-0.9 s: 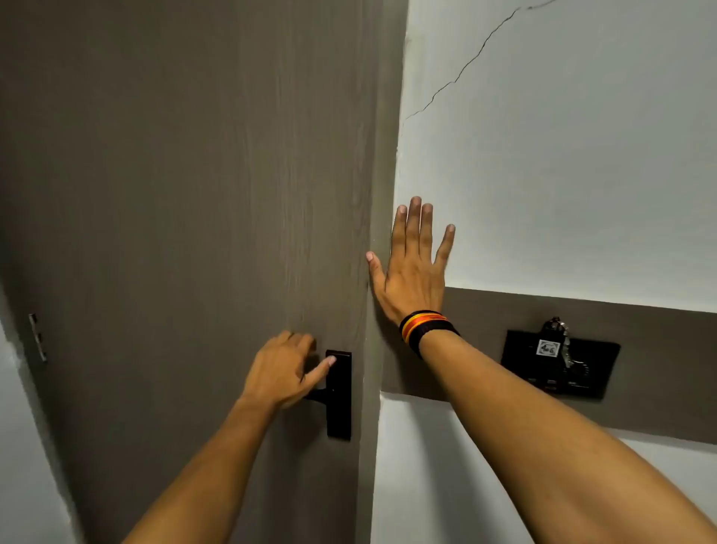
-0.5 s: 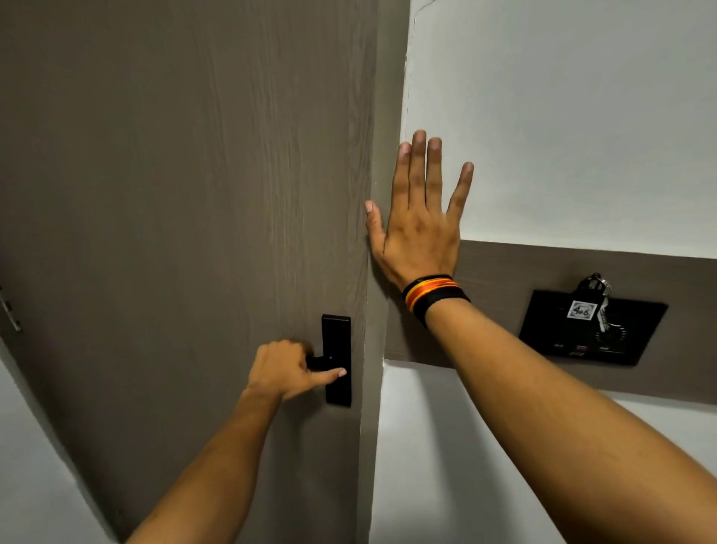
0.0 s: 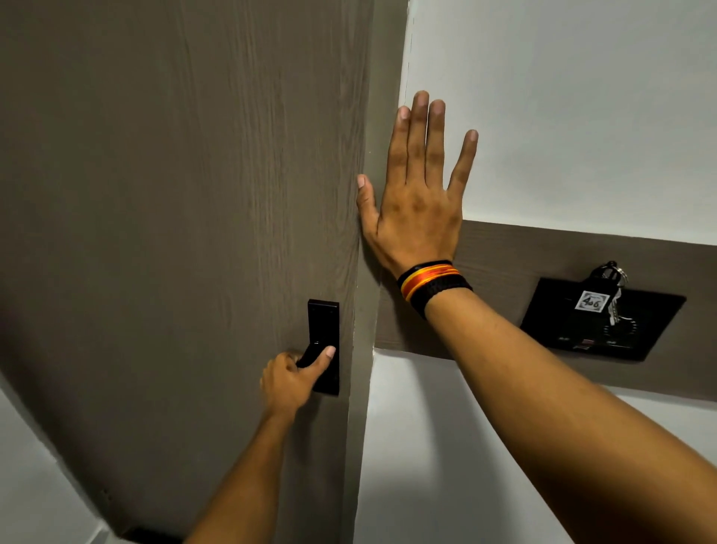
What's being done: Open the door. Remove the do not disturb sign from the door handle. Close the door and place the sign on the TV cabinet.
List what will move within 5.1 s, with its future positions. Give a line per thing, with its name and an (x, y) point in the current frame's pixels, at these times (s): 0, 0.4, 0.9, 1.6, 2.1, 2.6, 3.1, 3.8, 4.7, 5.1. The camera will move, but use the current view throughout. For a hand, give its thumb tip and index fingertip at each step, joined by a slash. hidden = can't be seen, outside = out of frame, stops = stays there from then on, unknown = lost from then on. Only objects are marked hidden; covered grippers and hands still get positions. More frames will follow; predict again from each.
brown wooden door with black lever handle: (196, 230) (168, 246) (113, 255) outside outside outside outside (80, 279) (184, 220) (196, 210)
white do not disturb sign: hidden hidden (326, 468) outside outside (58, 530) (259, 466) (459, 504) (500, 437) (484, 415)
left hand: (330, 350)/(304, 367) (317, 373)/(288, 396) (268, 463)/(198, 473) outside outside outside outside (252, 473)/(178, 493) (328, 341)/(302, 370) (330, 336)/(301, 367)
right hand: (368, 170)/(415, 111) (373, 180)/(411, 114) (353, 347)/(349, 362) outside outside (69, 458)/(99, 478) (202, 358)/(254, 374) (422, 374)/(403, 315) (478, 346)/(478, 338) (458, 337)/(463, 332)

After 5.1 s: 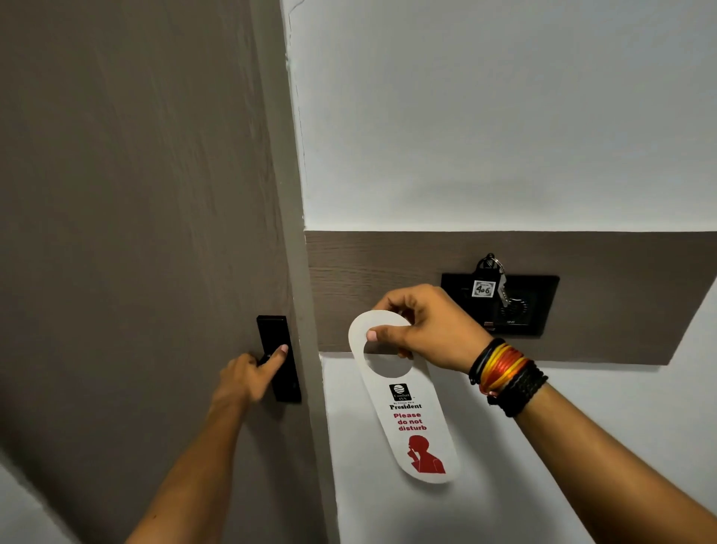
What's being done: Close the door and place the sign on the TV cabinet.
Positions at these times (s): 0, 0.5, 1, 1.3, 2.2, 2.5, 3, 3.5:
brown wooden door with black lever handle: (140, 247) (123, 239) (105, 239) (54, 240) (54, 240) (54, 240) hidden hidden
white do not disturb sign: (403, 398) (372, 366) (364, 377) (346, 384) (488, 413) (713, 471) outside outside
left hand: (283, 347)/(260, 378) (287, 347)/(257, 377) (284, 345)/(261, 357) (301, 371)/(314, 381) (457, 398)/(464, 401) (674, 451)/(673, 448) outside outside
right hand: (370, 333)/(374, 328) (342, 304)/(347, 300) (356, 299)/(361, 304) (323, 297)/(327, 301) (526, 405)/(515, 406) outside outside outside

